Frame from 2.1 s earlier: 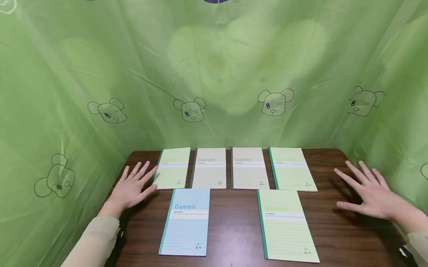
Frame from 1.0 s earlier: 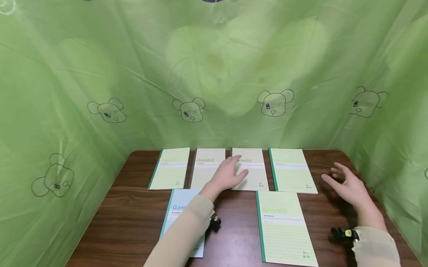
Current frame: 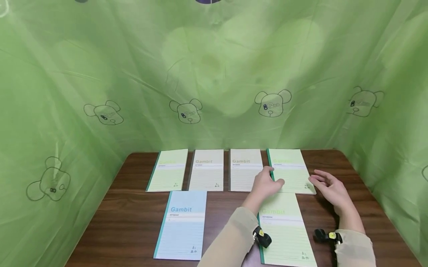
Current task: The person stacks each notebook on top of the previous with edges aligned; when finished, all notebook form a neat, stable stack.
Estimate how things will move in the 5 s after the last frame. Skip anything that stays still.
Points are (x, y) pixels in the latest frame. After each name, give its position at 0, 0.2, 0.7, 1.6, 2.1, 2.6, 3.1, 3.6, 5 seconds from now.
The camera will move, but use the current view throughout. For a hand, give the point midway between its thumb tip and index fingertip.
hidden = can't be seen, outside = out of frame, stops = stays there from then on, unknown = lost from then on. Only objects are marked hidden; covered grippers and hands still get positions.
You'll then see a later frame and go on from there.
light green Gambit notebook: (290, 170) (290, 170) (290, 170) (298, 170) (290, 163) (266, 159) (249, 159) (247, 165) (246, 168)
left hand: (278, 175) (278, 176) (274, 174) (280, 173) (272, 169) (248, 167) (232, 168) (230, 173) (229, 177)
right hand: (313, 175) (312, 176) (312, 176) (315, 176) (309, 171) (285, 166) (269, 167) (264, 174) (263, 180)

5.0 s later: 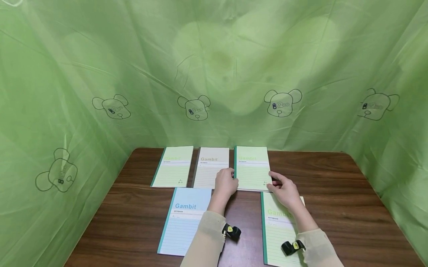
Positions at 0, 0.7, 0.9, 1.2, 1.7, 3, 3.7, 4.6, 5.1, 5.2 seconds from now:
light green Gambit notebook: (281, 228) (281, 228) (281, 228) (281, 228) (281, 228) (286, 212) (278, 191) (266, 165) (258, 160) (257, 161)
left hand: (234, 176) (245, 174) (246, 183) (248, 199) (257, 211) (265, 201) (256, 188) (245, 167) (239, 165) (238, 165)
right hand: (269, 180) (288, 182) (298, 188) (310, 202) (309, 212) (305, 208) (299, 193) (284, 166) (276, 165) (275, 166)

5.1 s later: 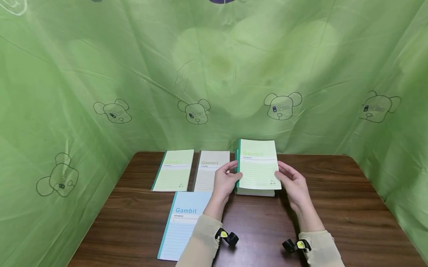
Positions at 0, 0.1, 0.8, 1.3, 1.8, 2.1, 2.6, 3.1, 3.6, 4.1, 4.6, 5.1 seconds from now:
light green Gambit notebook: (258, 164) (257, 164) (255, 166) (254, 169) stops
left hand: (239, 168) (239, 168) (237, 171) (235, 173) (236, 175) (235, 176) (235, 177) (236, 177) (237, 177) (239, 173) (225, 181) (192, 192)
right hand: (277, 168) (275, 169) (273, 171) (271, 173) (271, 175) (271, 176) (270, 177) (270, 177) (271, 176) (275, 172) (257, 189) (238, 200)

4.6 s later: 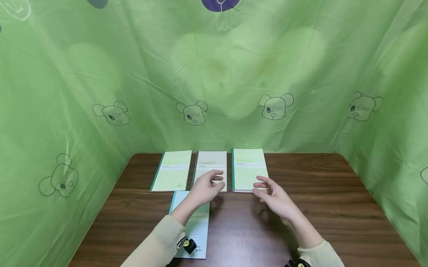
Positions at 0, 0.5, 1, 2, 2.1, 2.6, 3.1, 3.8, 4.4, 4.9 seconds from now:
light blue Gambit notebook: (195, 224) (195, 224) (195, 224) (186, 224) (187, 224) (190, 214) (194, 208) (201, 199) (212, 182) (228, 164)
left hand: (223, 179) (191, 190) (168, 197) (169, 210) (170, 209) (171, 199) (175, 198) (182, 198) (192, 182) (209, 164)
right hand: (254, 185) (235, 196) (219, 203) (207, 212) (208, 212) (209, 212) (213, 204) (219, 194) (230, 180) (246, 169)

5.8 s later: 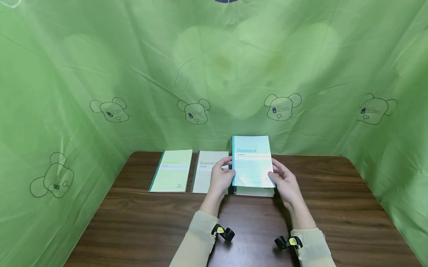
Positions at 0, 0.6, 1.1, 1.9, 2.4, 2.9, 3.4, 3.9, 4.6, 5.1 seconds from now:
light blue Gambit notebook: (253, 161) (254, 167) (254, 168) stops
beige Gambit notebook: (208, 171) (208, 171) (208, 171) (208, 171) (208, 171) (208, 171) (208, 171) (208, 171) (202, 178) (202, 178)
left hand: (232, 165) (235, 170) (235, 172) (234, 174) (235, 173) (218, 166) (198, 163) (193, 167) stops
right hand: (271, 166) (271, 171) (270, 172) (270, 176) (270, 175) (261, 172) (239, 176) (228, 173) (224, 176) (223, 176)

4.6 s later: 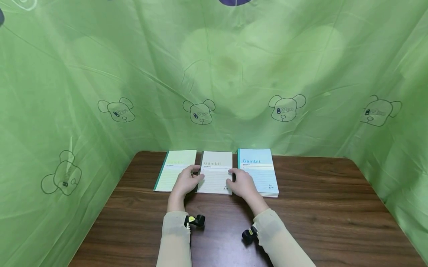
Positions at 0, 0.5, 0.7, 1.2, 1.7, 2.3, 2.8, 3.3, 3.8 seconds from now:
beige Gambit notebook: (215, 172) (215, 171) (213, 171) (212, 168) (213, 165) (221, 165) (231, 164) (246, 160) (257, 161)
left hand: (200, 171) (198, 170) (195, 171) (195, 172) (196, 170) (201, 169) (211, 168) (226, 165) (236, 166)
right hand: (228, 176) (227, 176) (228, 175) (228, 173) (228, 171) (237, 173) (248, 172) (263, 169) (273, 168)

